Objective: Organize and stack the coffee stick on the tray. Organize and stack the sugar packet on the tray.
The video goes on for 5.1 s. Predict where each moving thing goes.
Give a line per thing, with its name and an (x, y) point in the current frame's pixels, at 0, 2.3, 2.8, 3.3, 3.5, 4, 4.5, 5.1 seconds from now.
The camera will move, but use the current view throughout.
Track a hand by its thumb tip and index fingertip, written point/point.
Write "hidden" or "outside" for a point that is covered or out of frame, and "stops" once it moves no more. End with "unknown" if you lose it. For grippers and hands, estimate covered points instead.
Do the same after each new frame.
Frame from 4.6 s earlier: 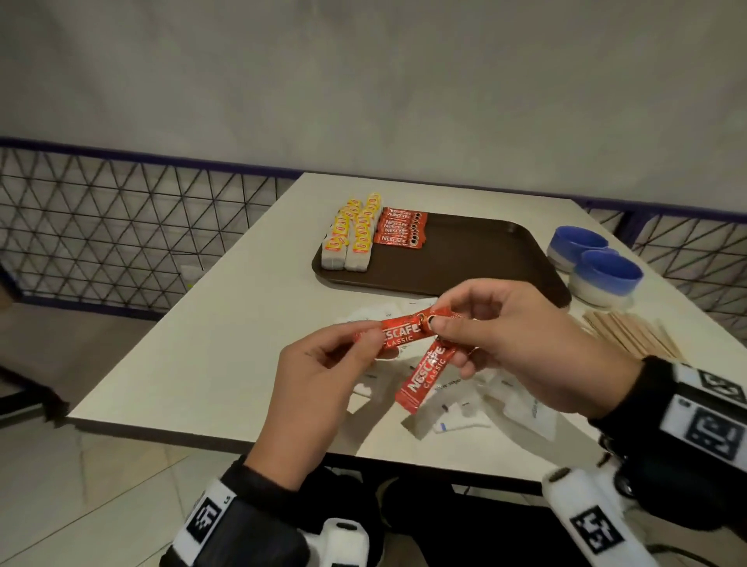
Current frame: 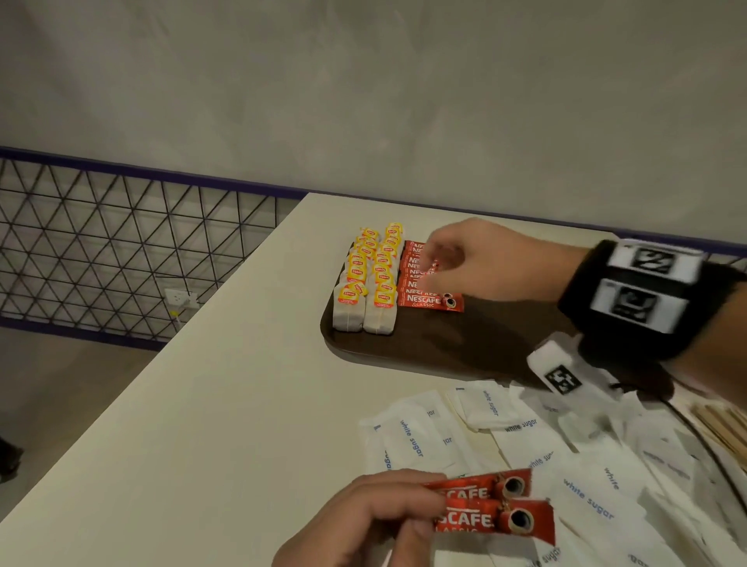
small bunch of white sugar packets: (411, 437) (411, 437) (411, 437) (411, 437) (411, 437) (420, 459) (607, 500) outside

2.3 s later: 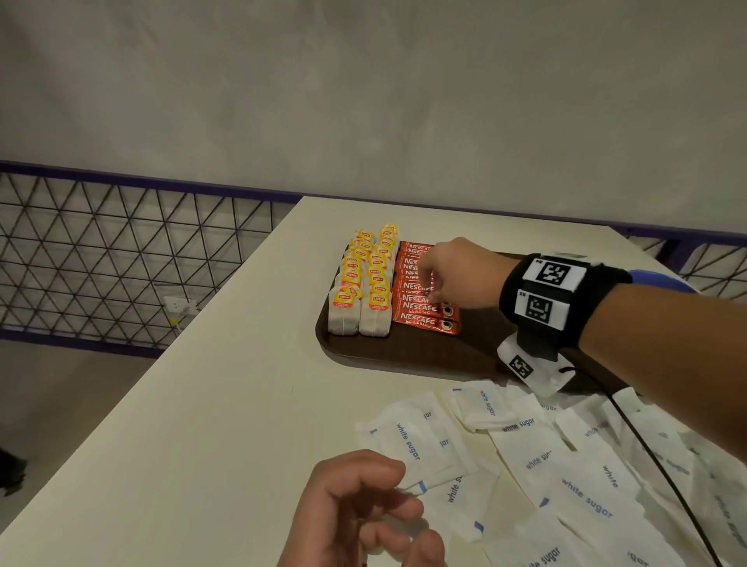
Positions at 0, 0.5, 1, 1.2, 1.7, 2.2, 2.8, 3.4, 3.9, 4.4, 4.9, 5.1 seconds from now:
small bunch of white sugar packets: (413, 442) (413, 442) (413, 442) (413, 442) (415, 464) (599, 502) outside (490, 515) (497, 518) outside outside outside
left hand: (436, 495)/(412, 508) outside/(415, 536) outside/(429, 528) outside/(417, 517) (406, 510)/(387, 477) outside/(493, 548) outside/(590, 540) (457, 494)/(460, 491) (469, 504)/(467, 486) outside/(576, 520) (550, 551)/(528, 487) outside/(586, 544)
right hand: (425, 296)/(423, 286) (428, 331)/(435, 320) (428, 321)/(441, 303) (409, 345)/(422, 337) (416, 495)/(398, 416) (543, 520)/(536, 465) outside/(557, 551) outside/(546, 461) outside/(604, 450) outside/(604, 564) outside outside

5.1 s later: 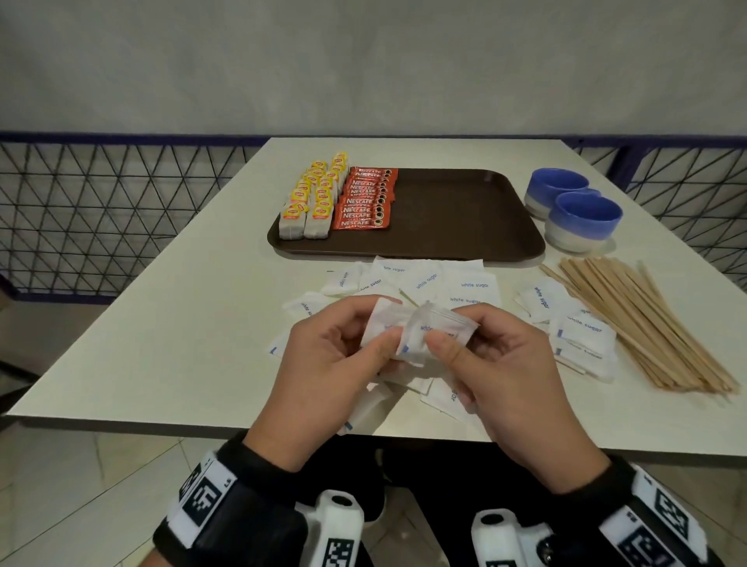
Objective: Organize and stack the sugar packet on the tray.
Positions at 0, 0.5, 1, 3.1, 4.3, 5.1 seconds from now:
small bunch of white sugar packets: (403, 330) (414, 327) (411, 326) hidden (409, 170) (409, 170)
left hand: (394, 335)/(401, 313) (396, 344)/(401, 294) (395, 340)/(394, 290) unknown
right hand: (431, 339)/(437, 336) (421, 336)/(431, 314) (426, 343)/(430, 315) unknown

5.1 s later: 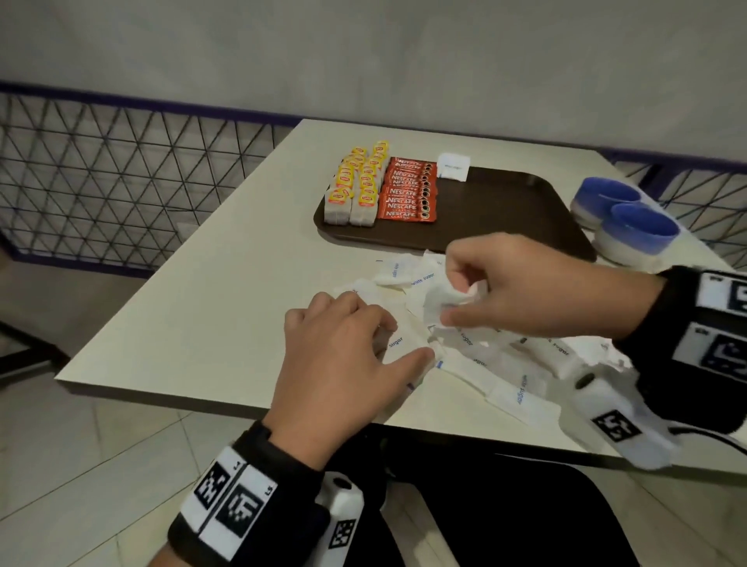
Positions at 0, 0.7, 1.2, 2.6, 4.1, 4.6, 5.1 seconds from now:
white sugar packet: (453, 299) (508, 342) (523, 313) (536, 318) (443, 299) (440, 296) hidden
white sugar packet: (397, 344) (399, 317) (430, 327) (438, 316) (417, 288) hidden hidden
left hand: (437, 348)/(396, 341) (399, 308)/(407, 321) (413, 307)/(421, 287) (423, 326)/(452, 317) (417, 307)/(433, 285) (428, 336)/(435, 291) unknown
right hand: (437, 319)/(462, 296) (510, 349)/(510, 314) (562, 310)/(524, 303) (548, 318)/(551, 348) (433, 310)/(438, 295) (464, 297)/(460, 290) unknown

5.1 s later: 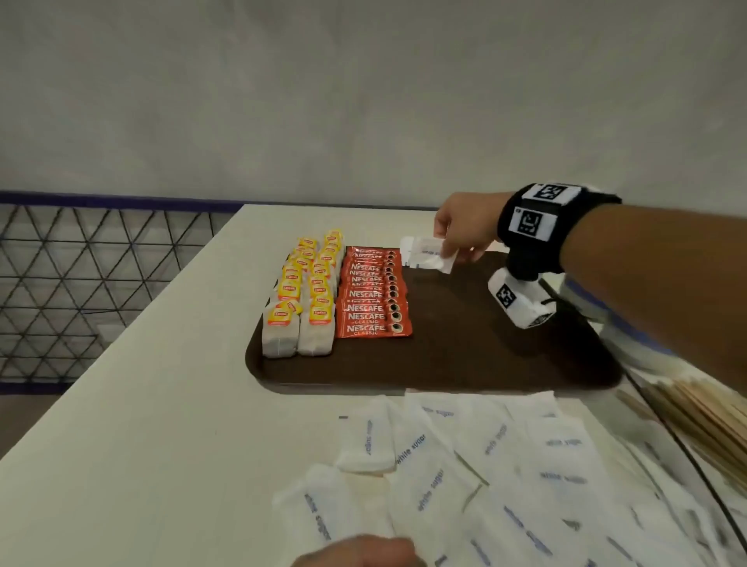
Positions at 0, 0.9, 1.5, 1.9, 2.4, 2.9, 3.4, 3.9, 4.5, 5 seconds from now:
stack of white sugar packets: hidden hidden (511, 529) (511, 529) (511, 529) outside outside outside outside outside

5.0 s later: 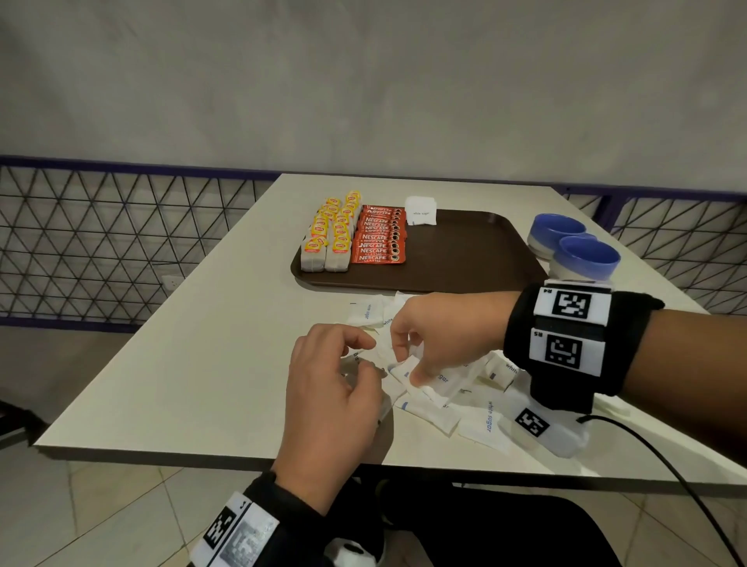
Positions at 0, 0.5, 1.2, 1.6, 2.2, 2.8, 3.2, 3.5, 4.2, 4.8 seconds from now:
stack of white sugar packets: (425, 374) (425, 376) (401, 332) (388, 328) (374, 329) (372, 331) (357, 325) (357, 326) (362, 329) (355, 327)
white sugar packet: (430, 412) (430, 412) (430, 412) (430, 412) (426, 402) (427, 395) (426, 378) (425, 378) (426, 379) (389, 339)
left hand: (363, 364)/(374, 350) (370, 366)/(382, 355) (394, 368)/(389, 322) (375, 349)/(374, 326) (360, 336)/(363, 330) (361, 338)/(359, 326) (347, 332)/(357, 324) (346, 330)/(354, 318) (352, 334)/(359, 323) (358, 335)/(370, 324)
right hand: (408, 379)/(400, 359) (407, 380)/(401, 360) (382, 355)/(371, 316) (388, 341)/(381, 334) (419, 412)/(435, 387) (419, 411)/(423, 369) (421, 396)/(423, 363) (421, 395)/(422, 358) (430, 387)/(415, 364) (370, 328)/(372, 334)

